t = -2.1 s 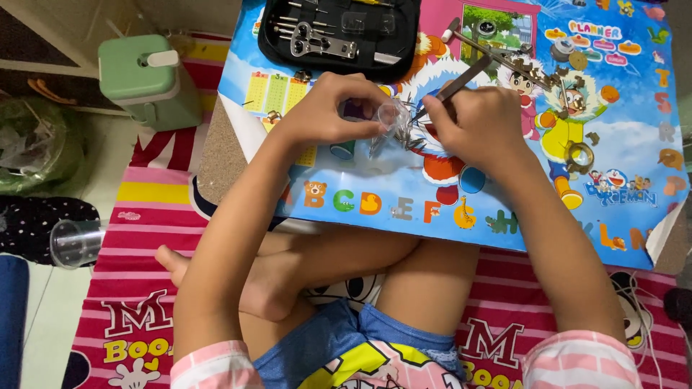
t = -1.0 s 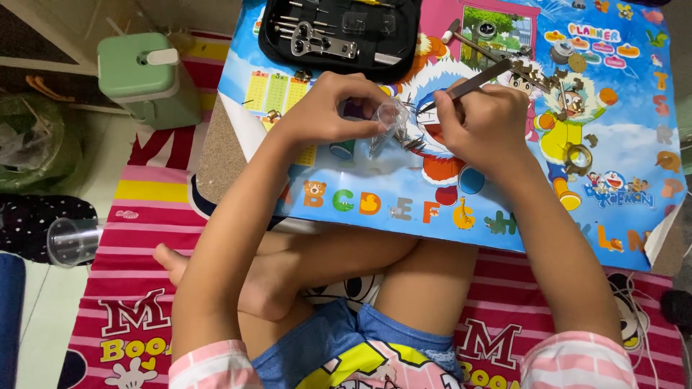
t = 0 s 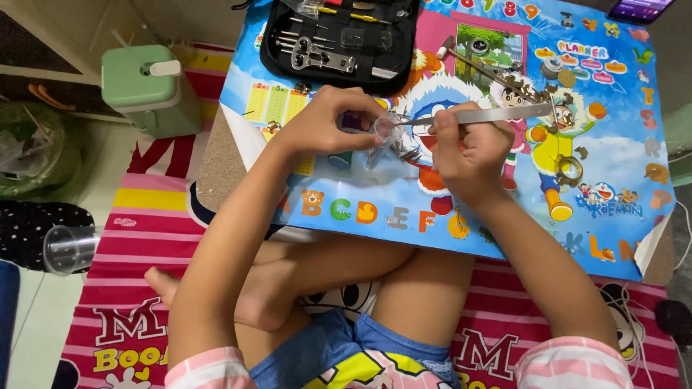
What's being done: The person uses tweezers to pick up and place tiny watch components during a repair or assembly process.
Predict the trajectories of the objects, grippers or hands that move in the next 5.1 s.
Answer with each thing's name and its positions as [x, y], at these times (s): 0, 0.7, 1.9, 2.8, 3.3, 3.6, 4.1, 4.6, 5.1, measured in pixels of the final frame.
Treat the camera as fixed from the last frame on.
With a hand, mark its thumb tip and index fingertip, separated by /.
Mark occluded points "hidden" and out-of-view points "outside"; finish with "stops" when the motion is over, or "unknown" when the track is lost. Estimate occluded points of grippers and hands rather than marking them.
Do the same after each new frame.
metal tweezers: [476, 116] [472, 105] [480, 119] [485, 131] [455, 109] [463, 106] [456, 114] [459, 106] [467, 96]
right hand: [446, 109]/[434, 131] [436, 107]/[456, 128] [451, 109]/[450, 136] [447, 117]/[453, 139] [430, 107]/[448, 125] [437, 106]/[450, 117] [433, 113]/[446, 119] [435, 108]/[445, 120] [443, 100]/[447, 119]

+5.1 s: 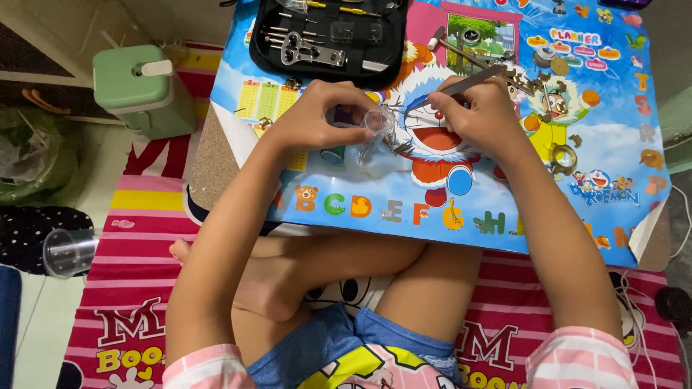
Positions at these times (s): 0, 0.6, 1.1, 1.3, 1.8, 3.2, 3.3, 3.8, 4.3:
metal tweezers: [457, 88] [476, 83] [480, 79] [464, 85] [457, 88] [463, 90] [462, 91] [473, 88] [479, 91]
right hand: [434, 93]/[438, 111] [450, 87]/[447, 97] [450, 83]/[446, 102] [440, 93]/[440, 96] [434, 97]/[432, 96] [443, 99]/[447, 100] [441, 99]/[448, 101] [445, 94]/[442, 102] [448, 97]/[446, 113]

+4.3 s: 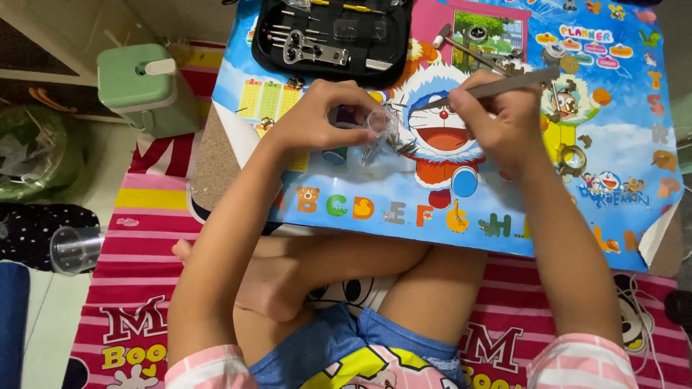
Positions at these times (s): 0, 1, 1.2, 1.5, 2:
metal tweezers: [487, 90] [512, 105] [513, 103] [512, 88] [499, 74]
right hand: [454, 96]/[452, 112] [491, 126]/[495, 117] [488, 125]/[487, 112] [475, 100]/[474, 95] [468, 82]/[466, 92]

